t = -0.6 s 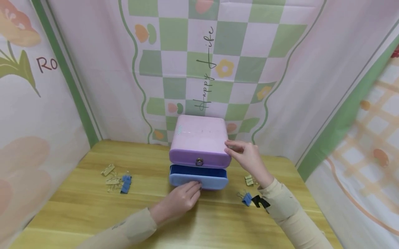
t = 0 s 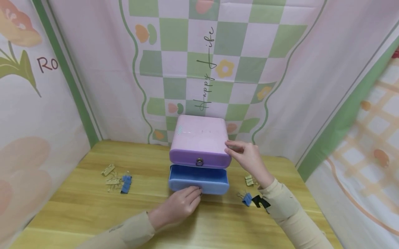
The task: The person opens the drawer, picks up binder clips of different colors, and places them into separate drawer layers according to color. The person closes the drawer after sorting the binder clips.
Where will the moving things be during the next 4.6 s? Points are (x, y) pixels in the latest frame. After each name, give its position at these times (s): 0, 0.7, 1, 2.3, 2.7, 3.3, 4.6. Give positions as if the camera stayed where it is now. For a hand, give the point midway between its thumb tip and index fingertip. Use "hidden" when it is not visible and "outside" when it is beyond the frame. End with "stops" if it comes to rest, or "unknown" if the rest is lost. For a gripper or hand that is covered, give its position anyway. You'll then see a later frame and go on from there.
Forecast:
left hand: (207, 196) (206, 199) (207, 201) (203, 198) (183, 180) (150, 162) (132, 180)

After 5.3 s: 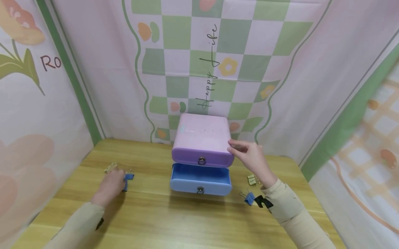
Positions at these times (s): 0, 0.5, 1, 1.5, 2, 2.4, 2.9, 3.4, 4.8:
blue binder clip: (125, 187) (126, 183) (126, 179) (133, 170) (140, 163) (146, 161) (157, 163) (168, 164) (186, 175)
left hand: (131, 181) (130, 179) (133, 174) (138, 169) (146, 163) (151, 163) (161, 164) (172, 165) (193, 173)

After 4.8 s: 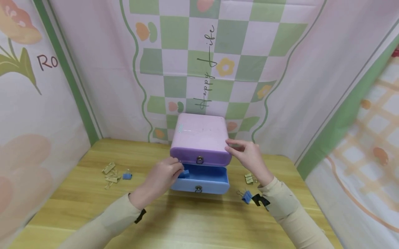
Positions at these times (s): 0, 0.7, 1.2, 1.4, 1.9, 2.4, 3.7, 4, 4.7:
left hand: (191, 172) (192, 172) (192, 171) (191, 170) (190, 170) (180, 165) (142, 166) (138, 168) (137, 172)

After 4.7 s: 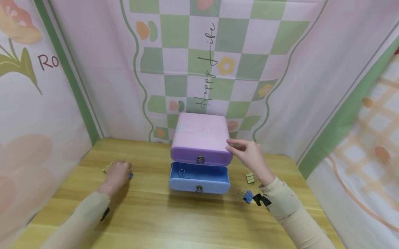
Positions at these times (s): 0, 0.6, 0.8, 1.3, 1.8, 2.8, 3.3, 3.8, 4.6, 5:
blue binder clip: (130, 176) (131, 176) (130, 176) (130, 174) (132, 173) (136, 164) (142, 162) (148, 160) (166, 163) (173, 164)
left hand: (138, 172) (137, 173) (136, 173) (135, 172) (135, 173) (143, 164) (148, 162) (154, 160) (173, 162) (181, 163)

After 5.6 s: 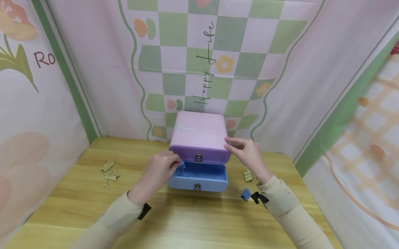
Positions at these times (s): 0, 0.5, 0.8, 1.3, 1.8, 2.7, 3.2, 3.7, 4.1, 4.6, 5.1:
blue binder clip: (181, 166) (186, 171) (188, 172) (189, 173) (188, 174) (187, 174) (188, 174) (193, 176) stops
left hand: (189, 163) (195, 167) (198, 169) (200, 168) (199, 169) (197, 166) (199, 168) (201, 167) (201, 166) (198, 164) (194, 152)

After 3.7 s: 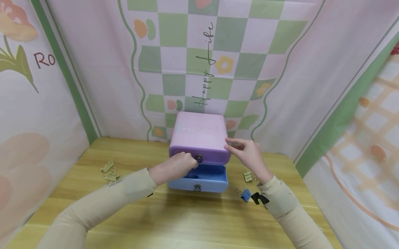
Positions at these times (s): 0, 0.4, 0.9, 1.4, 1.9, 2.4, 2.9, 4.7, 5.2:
left hand: (201, 167) (201, 167) (198, 164) (194, 153) (192, 146) (189, 142) stops
right hand: (233, 143) (233, 143) (233, 143) (233, 143) (236, 144) (241, 149) (243, 159) (250, 188) (251, 190)

